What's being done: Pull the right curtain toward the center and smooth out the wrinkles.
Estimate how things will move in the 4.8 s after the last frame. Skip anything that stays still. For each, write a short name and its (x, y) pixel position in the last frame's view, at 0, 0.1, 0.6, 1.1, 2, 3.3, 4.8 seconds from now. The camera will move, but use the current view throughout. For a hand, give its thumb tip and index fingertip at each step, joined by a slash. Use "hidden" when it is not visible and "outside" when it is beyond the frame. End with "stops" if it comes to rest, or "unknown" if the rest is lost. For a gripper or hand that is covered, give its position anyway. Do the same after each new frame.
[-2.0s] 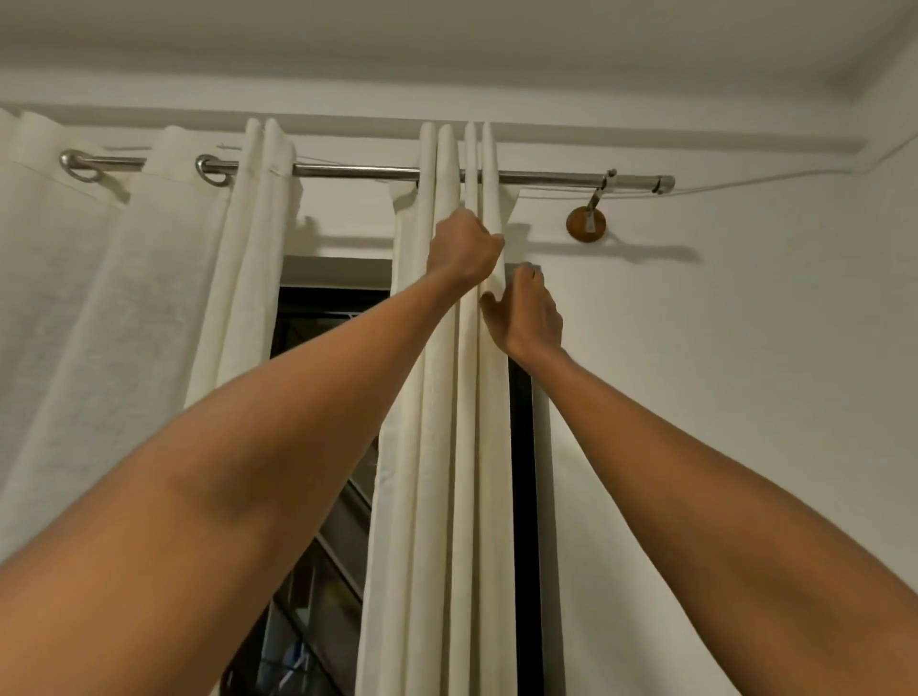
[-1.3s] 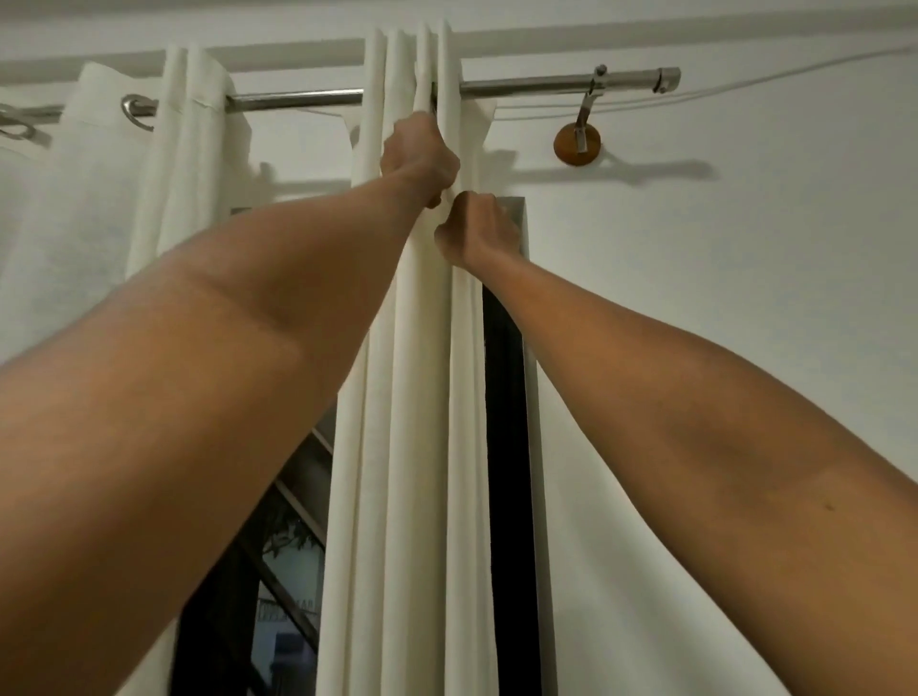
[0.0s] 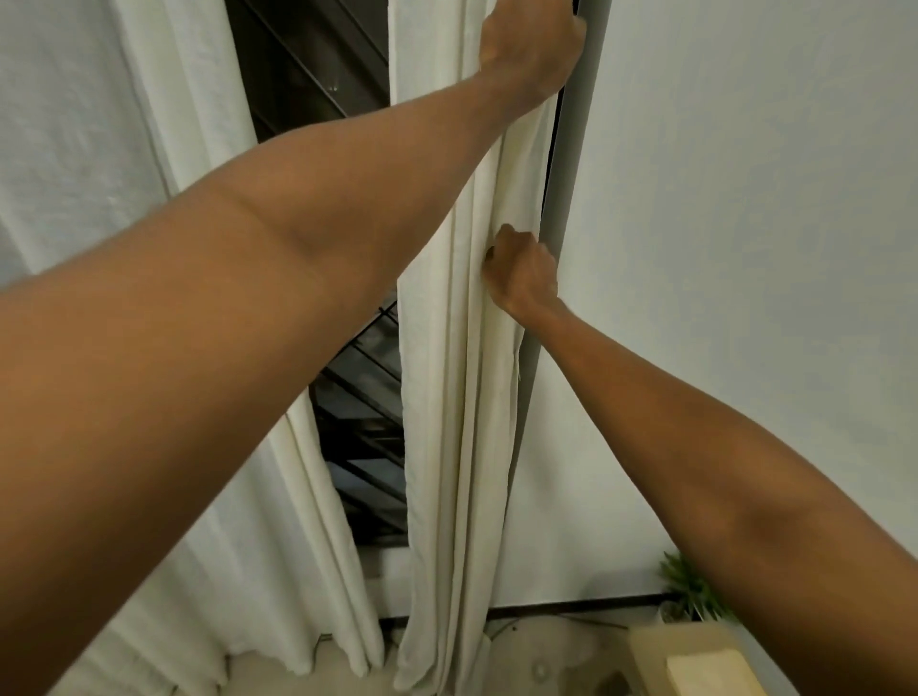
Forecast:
cream curtain panel: (466, 287) (464, 299) (496, 319) (481, 314) (459, 421) (485, 394) (560, 176)
left hand: (560, 23)/(552, 40) (550, 40)/(544, 60) (517, 193)/(511, 205) (502, 333)/(497, 351) (486, 496)/(482, 514) (431, 203)/(412, 254) outside
right hand: (513, 261)/(504, 270) (509, 286)/(502, 294) (494, 363)/(492, 371) (476, 447)/(481, 452) (472, 579)/(477, 578) (649, 231)/(642, 241) outside

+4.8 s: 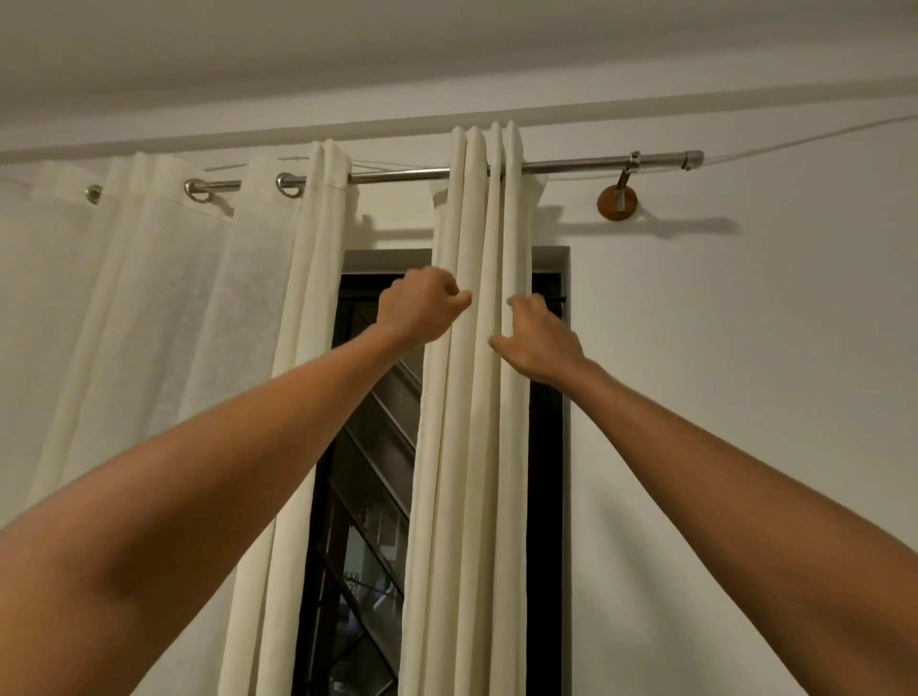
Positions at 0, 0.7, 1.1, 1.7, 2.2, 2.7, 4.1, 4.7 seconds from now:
cream curtain panel: (468, 588) (458, 553) (449, 550) (437, 566) (450, 575) (459, 578) (463, 651) (478, 622)
left hand: (470, 288)/(453, 306) (478, 279)/(469, 263) (473, 289)/(451, 296) (479, 320)/(456, 305) (470, 368)/(449, 362) (473, 379)/(483, 389) (455, 611)/(475, 631) (452, 686)/outside
right hand: (493, 334)/(512, 305) (478, 300)/(486, 274) (470, 306)/(491, 279) (479, 327)/(495, 294) (478, 391)/(499, 368) (476, 386)/(468, 392) (458, 597)/(457, 594) (495, 695)/(458, 688)

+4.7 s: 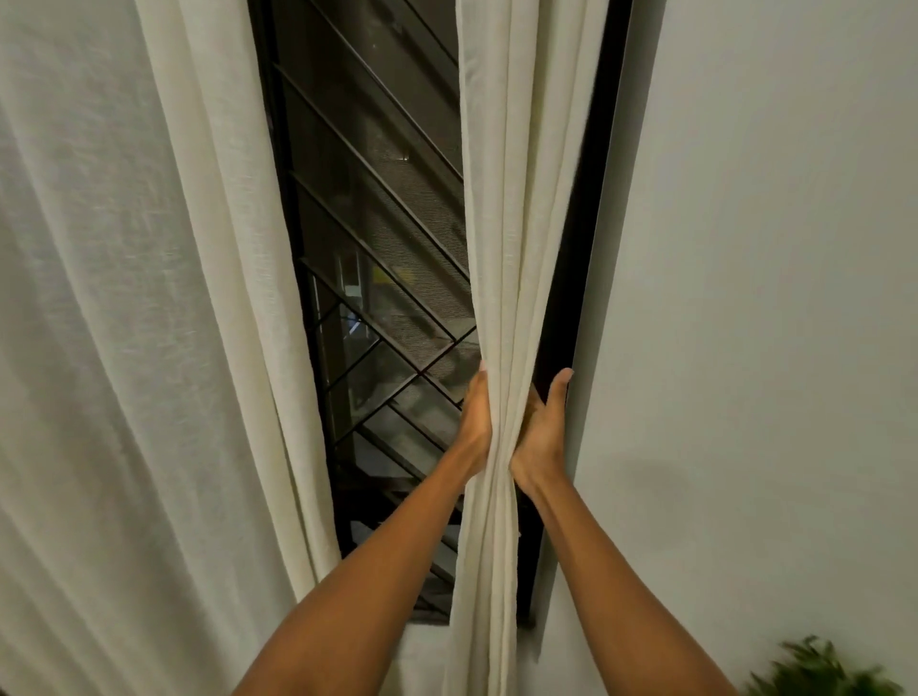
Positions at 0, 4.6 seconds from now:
cream curtain panel: (511, 316) (509, 270)
cream fabric tie strap: (472, 528) (455, 383)
left hand: (493, 369)/(512, 381) (483, 435)/(460, 436)
right hand: (560, 369)/(507, 369) (497, 448)/(489, 449)

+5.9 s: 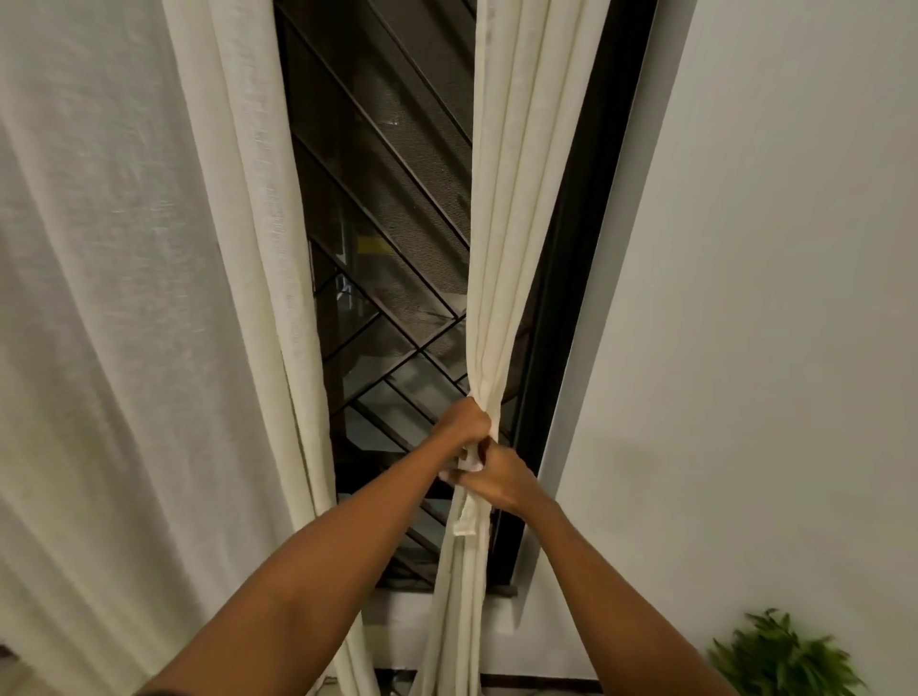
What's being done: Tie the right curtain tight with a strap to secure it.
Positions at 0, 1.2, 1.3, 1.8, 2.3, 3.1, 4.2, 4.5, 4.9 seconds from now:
cream curtain panel: (505, 287) (513, 272) (514, 271) (511, 274) (512, 270) (520, 269) (522, 270) (520, 274) (540, 260)
cream fabric tie strap: (469, 466) (496, 440) (499, 443) (486, 462) (484, 462) (483, 462) (487, 458) stops
left hand: (476, 422)/(479, 421) (482, 451)/(492, 420) (490, 455)/(496, 424) (483, 411)/(477, 405) (481, 403)/(478, 402) (479, 400)/(482, 394) (492, 397)/(487, 394) (482, 413)/(480, 409) (467, 388)/(458, 384)
right hand: (449, 471)/(464, 455) (523, 420)/(520, 423) (515, 408)/(509, 414) (481, 393)/(484, 393) (514, 377)/(499, 376) (510, 379)/(497, 383) (501, 389)/(493, 384) (493, 382)/(490, 381) (514, 375)/(513, 366)

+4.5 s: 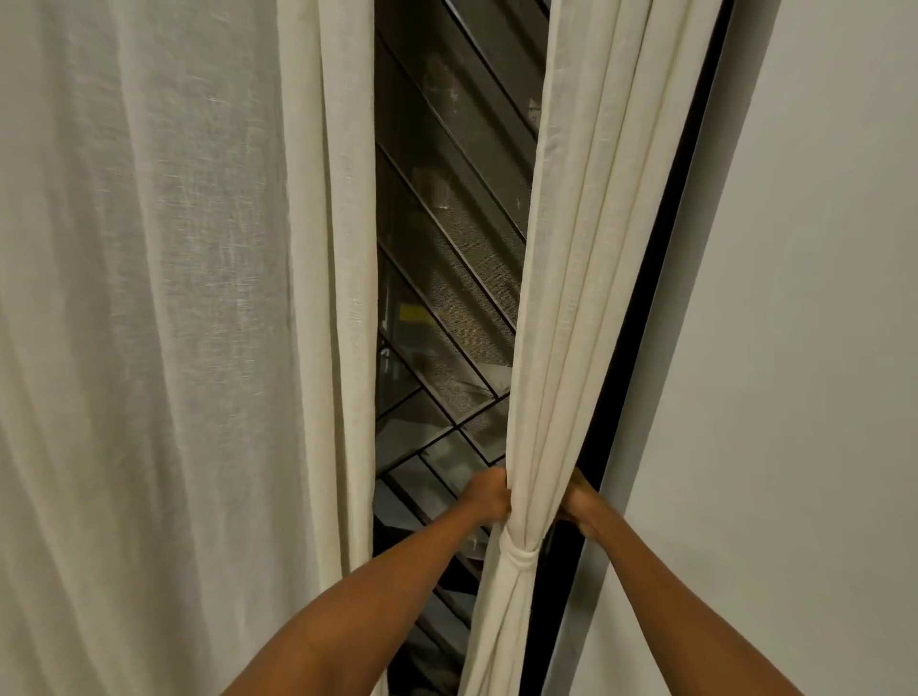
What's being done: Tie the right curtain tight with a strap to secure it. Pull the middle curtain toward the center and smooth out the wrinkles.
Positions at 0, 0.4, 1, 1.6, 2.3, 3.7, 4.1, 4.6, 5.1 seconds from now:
cream curtain panel: (565, 359) (550, 332) (280, 25) stops
cream curtain panel: (201, 359) (201, 359) (201, 359) (201, 359) (7, 225) (134, 155) (212, 170) (111, 171) (53, 154)
left hand: (518, 502)/(517, 497) (504, 474)/(495, 468) (381, 465)/(385, 410) (84, 346)/(91, 283) outside outside outside outside outside
right hand: (533, 469)/(529, 468) (555, 465)/(555, 454) (601, 475)/(635, 430) (389, 348)/(410, 298) (183, 151)/(272, 88) outside outside outside outside

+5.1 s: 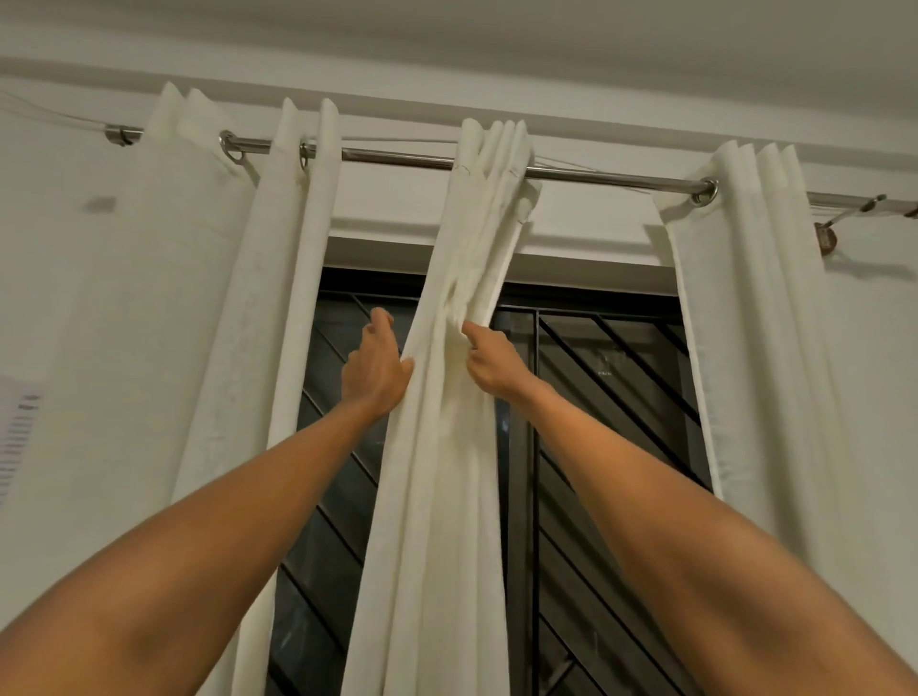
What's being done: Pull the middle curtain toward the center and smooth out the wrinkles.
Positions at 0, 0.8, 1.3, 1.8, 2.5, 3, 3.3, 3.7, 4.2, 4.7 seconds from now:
cream curtain panel: (438, 531) (499, 552) (506, 571) (503, 542) (503, 547) (498, 605) (498, 626) (505, 596) (495, 669) outside
left hand: (405, 355)/(398, 334) (483, 327)/(473, 340) (487, 331)/(469, 363) (457, 271)/(453, 280) (460, 248)/(459, 238) (457, 374)/(457, 371) (448, 418)/(455, 421) (446, 459)/(456, 466) (458, 550)/(459, 556) outside
right hand: (483, 355)/(464, 347) (534, 340)/(540, 341) (537, 340)/(540, 332) (464, 322)/(498, 312) (474, 365)/(471, 375) (476, 428)/(477, 413) (466, 482)/(466, 478) (456, 607)/(450, 614) outside outside

